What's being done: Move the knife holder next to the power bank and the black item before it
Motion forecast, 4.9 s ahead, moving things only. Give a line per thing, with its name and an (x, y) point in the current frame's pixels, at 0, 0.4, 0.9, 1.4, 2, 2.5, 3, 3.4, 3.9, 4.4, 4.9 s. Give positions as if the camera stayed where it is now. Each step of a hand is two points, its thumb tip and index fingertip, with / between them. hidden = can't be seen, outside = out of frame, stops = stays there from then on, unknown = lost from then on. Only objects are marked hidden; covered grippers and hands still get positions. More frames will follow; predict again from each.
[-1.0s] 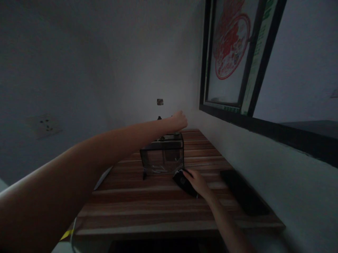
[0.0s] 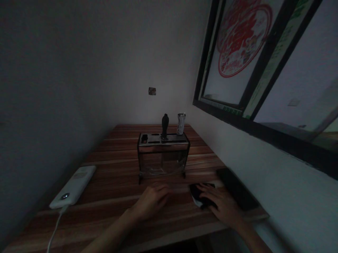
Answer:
black and steel knife holder with knives: (163, 154) (163, 154) (163, 154) (164, 153) (164, 152) (185, 147) (201, 152) stops
left hand: (168, 194)/(174, 194) (157, 186)/(166, 183) (139, 157)/(132, 143) (142, 163)/(139, 148) (143, 159)/(143, 144) (165, 153)/(162, 138) (181, 157)/(177, 141) (183, 158)/(178, 142) (184, 159)/(178, 142) (183, 161)/(177, 142) (183, 161)/(176, 143)
right hand: (209, 202)/(197, 194) (203, 199)/(199, 199) (192, 161)/(192, 151) (185, 160)/(182, 147) (184, 157)/(181, 145) (204, 152)/(202, 143) (219, 157)/(216, 148) (220, 158)/(216, 149) (220, 156)/(216, 151) stops

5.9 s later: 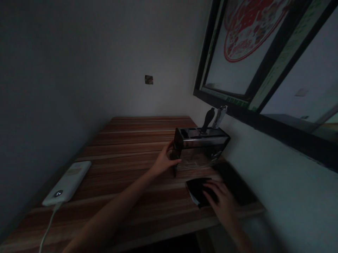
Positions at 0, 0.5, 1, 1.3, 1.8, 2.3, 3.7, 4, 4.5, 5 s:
black folded cloth with white edge: (201, 191) (203, 187) (204, 187) stops
left hand: (181, 161)/(175, 141) (180, 161)/(175, 141) (180, 162)/(175, 141) (161, 155)/(162, 153) (154, 165)/(154, 173) (155, 165)/(152, 175) stops
right hand: (206, 193)/(204, 186) (209, 191)/(205, 184) (211, 187)/(207, 181) (171, 183)/(166, 183) (146, 181)/(150, 197) (146, 179)/(148, 198) stops

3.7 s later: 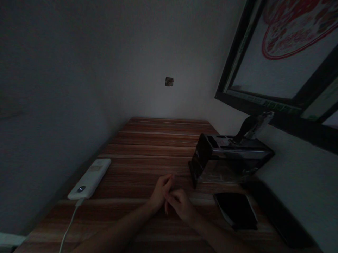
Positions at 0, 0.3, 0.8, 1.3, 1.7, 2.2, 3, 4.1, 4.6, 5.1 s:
left hand: (176, 176)/(171, 187) (176, 176)/(171, 186) (176, 176)/(171, 186) (175, 176)/(171, 186) (175, 176)/(171, 186) (175, 176)/(171, 185) (175, 176)/(171, 186) (181, 176)/(181, 173) (217, 168)/(200, 137) (212, 165)/(202, 138)
right hand: (164, 192)/(166, 215) (165, 191)/(166, 214) (165, 191)/(166, 214) (165, 192)/(166, 213) (165, 191)/(166, 214) (165, 192)/(166, 214) (165, 193)/(166, 215) (206, 234)/(197, 234) (272, 169)/(274, 152) (263, 161)/(249, 145)

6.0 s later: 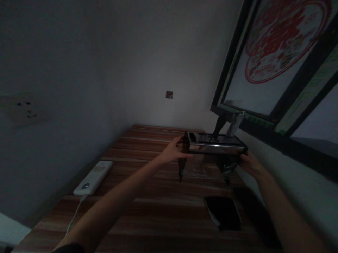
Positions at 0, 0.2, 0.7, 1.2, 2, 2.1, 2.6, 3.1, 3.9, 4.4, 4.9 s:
black and steel knife holder with knives: (211, 155) (199, 149) (149, 149) (137, 151) (135, 151) stops
black folded cloth with white edge: (223, 212) (223, 212) (223, 212) (223, 212) (223, 212) (223, 212) (223, 212) (223, 212) (223, 212) (222, 213) (171, 197)
left hand: (191, 157)/(188, 136) (175, 151)/(175, 130) (126, 148)/(133, 130) (114, 151)/(123, 137) (112, 151)/(121, 139) (113, 151)/(121, 139) (113, 150)/(120, 140) (107, 141)/(105, 126) (210, 207)/(211, 196) (214, 205)/(212, 197) (165, 185)/(168, 181)
right hand: (238, 154)/(234, 149) (225, 150)/(221, 141) (171, 145)/(174, 132) (157, 151)/(161, 138) (155, 151)/(159, 138) (155, 151)/(159, 138) (155, 151)/(159, 138) (165, 155)/(167, 146) (232, 204)/(227, 196) (234, 208)/(224, 197) (183, 194)/(182, 189)

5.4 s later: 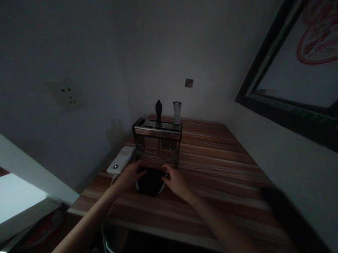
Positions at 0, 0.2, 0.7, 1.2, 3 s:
left hand: (146, 171)/(147, 166) (145, 171)/(145, 166) (144, 170)/(145, 167) (197, 205)/(198, 209) unknown
right hand: (164, 178)/(160, 169) (162, 179)/(160, 168) (163, 176)/(159, 168) (193, 164)/(190, 176) (182, 182)/(188, 193)

